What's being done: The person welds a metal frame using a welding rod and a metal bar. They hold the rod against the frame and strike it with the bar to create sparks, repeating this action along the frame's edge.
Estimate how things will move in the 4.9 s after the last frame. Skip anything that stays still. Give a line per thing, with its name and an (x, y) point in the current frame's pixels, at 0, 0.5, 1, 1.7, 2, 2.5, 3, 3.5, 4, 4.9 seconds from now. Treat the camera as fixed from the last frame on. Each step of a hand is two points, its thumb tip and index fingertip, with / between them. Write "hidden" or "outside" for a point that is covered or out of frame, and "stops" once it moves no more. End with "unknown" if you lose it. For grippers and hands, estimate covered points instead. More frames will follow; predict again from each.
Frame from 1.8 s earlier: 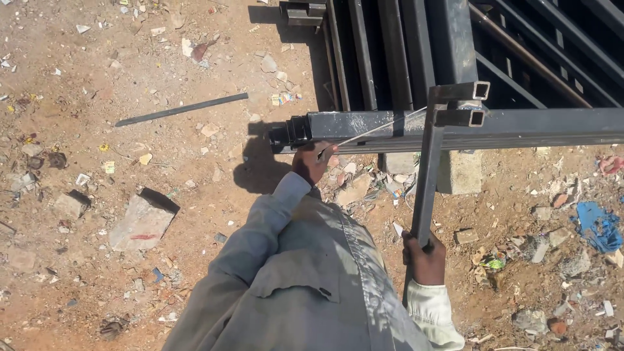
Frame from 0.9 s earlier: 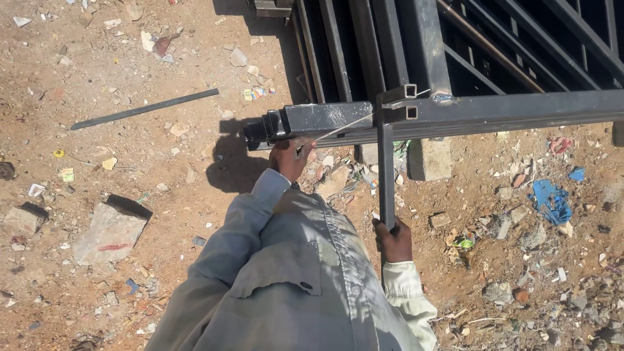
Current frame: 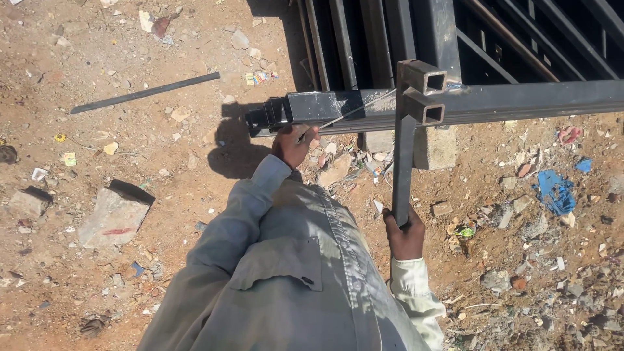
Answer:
square steel bar with two prongs: (404, 161) (422, 160) (420, 161) (411, 159) (416, 157) (420, 156) (412, 155) (400, 162) (386, 162) (384, 159)
thin welding rod: (369, 104) (376, 100) (374, 99) (374, 102) (374, 101) (376, 99) (378, 99) (383, 100) (384, 95) (385, 77)
left hand: (316, 128)/(316, 137) (320, 130)/(318, 142) (322, 126)/(318, 143) (326, 124)/(322, 144) (326, 122)/(320, 142) (328, 122)/(319, 139) (328, 122)/(322, 134) (333, 121)/(325, 130) (336, 120)/(325, 137) (340, 118)/(336, 129)
right hand: (385, 214)/(388, 214) (388, 216)/(389, 219) (388, 216)/(391, 221) (389, 213)/(393, 218) (388, 214)/(391, 216) (393, 215)/(395, 218) (390, 214)/(392, 215) (386, 218)/(388, 220) (376, 217)/(378, 218) (367, 214)/(371, 219)

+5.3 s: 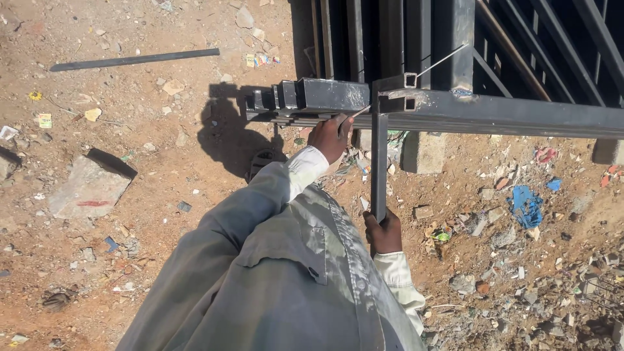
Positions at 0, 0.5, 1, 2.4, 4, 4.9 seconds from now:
square steel bar with two prongs: (379, 161) (385, 159) (405, 163) (425, 157) (403, 169) (379, 164)
thin welding rod: (408, 83) (404, 79) (404, 85) (391, 94) (421, 105) (405, 101)
left hand: (354, 120)/(349, 124) (350, 117)/(346, 132) (349, 113)/(344, 129) (341, 117)/(334, 135) (356, 131)/(349, 127) (345, 130)/(337, 138)
right hand: (367, 214)/(370, 217) (378, 211)/(381, 214) (387, 212)/(391, 212) (399, 202)/(401, 206) (374, 203)/(376, 204) (370, 220)/(370, 219)

